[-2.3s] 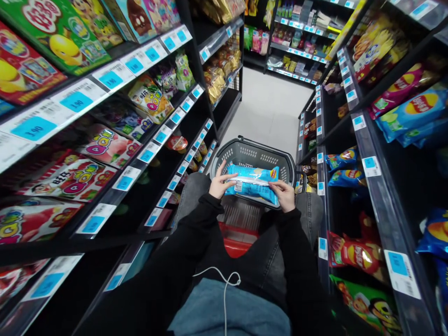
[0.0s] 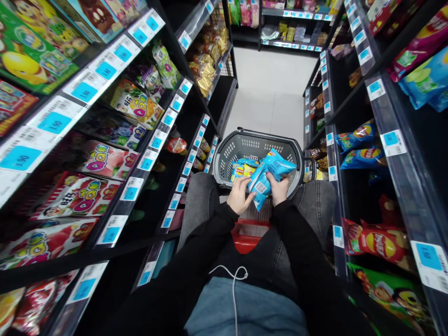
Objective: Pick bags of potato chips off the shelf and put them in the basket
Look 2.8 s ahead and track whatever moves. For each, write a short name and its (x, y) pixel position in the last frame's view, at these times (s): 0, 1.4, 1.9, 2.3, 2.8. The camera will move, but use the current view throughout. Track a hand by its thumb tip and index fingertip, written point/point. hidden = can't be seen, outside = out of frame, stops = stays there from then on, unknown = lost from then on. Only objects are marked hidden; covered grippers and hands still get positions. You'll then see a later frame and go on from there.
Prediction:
light blue Lay's chip bag: (268, 175) (271, 179) (268, 179) (268, 167) (263, 155)
left hand: (254, 189)/(252, 181) (253, 186)/(253, 190) (248, 182)/(248, 186) (254, 178)/(246, 173) (234, 172)/(231, 171)

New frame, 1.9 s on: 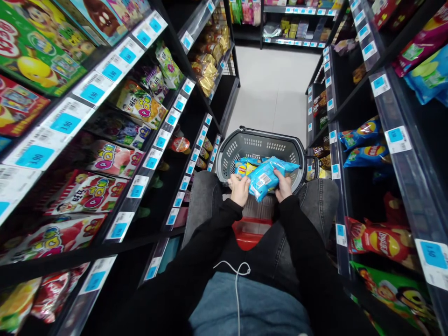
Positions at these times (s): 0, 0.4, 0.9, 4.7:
light blue Lay's chip bag: (270, 177) (269, 165) (262, 150) (261, 155)
light blue Lay's chip bag: (429, 75) (429, 75) hidden (245, 170)
left hand: (250, 180)/(250, 184) (256, 176)/(248, 171) (236, 171)/(233, 169) unknown
right hand: (274, 169)/(278, 168) (279, 163)/(274, 162) (266, 163)/(269, 150) (272, 169)/(272, 165)

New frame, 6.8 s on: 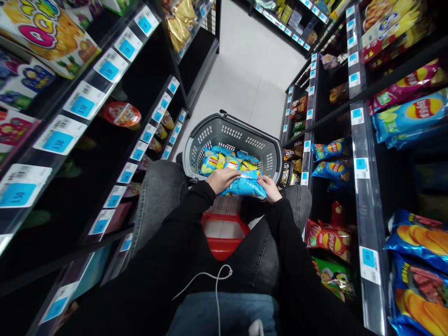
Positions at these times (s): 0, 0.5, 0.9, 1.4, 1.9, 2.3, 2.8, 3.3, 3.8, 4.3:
light blue Lay's chip bag: (244, 184) (244, 187) (248, 181) (250, 180) (250, 185) (254, 178) (253, 173) (247, 173) (241, 173) (237, 177)
left hand: (239, 178)/(242, 177) (239, 175)/(238, 180) (238, 175)/(238, 176) (237, 176)/(237, 174) (238, 177)/(237, 178) (237, 176)/(233, 170) (234, 172)/(233, 162) (232, 171)/(227, 163) (238, 178)/(237, 170) (236, 174)/(233, 176)
right hand: (256, 178)/(260, 182) (257, 179)/(260, 182) (264, 176)/(266, 180) (264, 177)/(273, 167) (263, 178)/(262, 179) (268, 175)/(267, 174) (268, 177)/(266, 170) (263, 179)/(264, 169) (247, 180)/(243, 179) (242, 182)/(239, 180)

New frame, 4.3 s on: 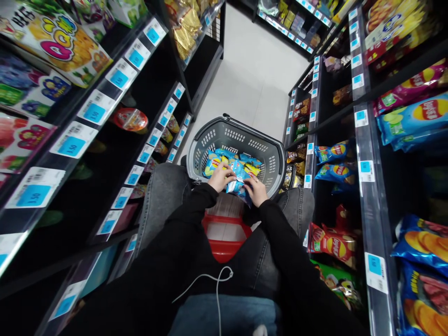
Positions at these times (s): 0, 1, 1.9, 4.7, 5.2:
light blue Lay's chip bag: (239, 179) (236, 191) (237, 171) (252, 178) (252, 178)
light blue Lay's chip bag: (418, 116) (418, 116) (418, 116) (418, 112) (422, 143)
left hand: (238, 177)/(235, 178) (232, 179)/(225, 182) (220, 160)/(217, 155) unknown
right hand: (244, 184)/(241, 182) (238, 183)/(240, 190) (263, 171)/(258, 168) (395, 117)/(404, 123) (390, 146)/(385, 139)

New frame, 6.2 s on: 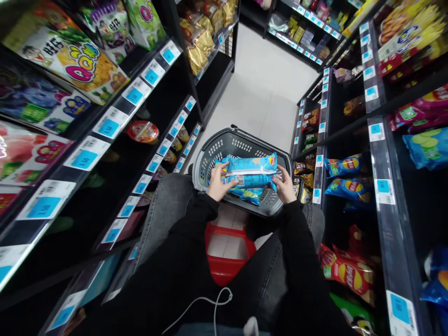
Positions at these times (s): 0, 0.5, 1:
light blue Lay's chip bag: (250, 171) (246, 180) (247, 183)
left hand: (239, 180)/(230, 162) (243, 185)/(244, 182) (242, 184)/(244, 185)
right hand: (271, 178)/(274, 166) (257, 184)/(259, 174) (255, 184)/(259, 181)

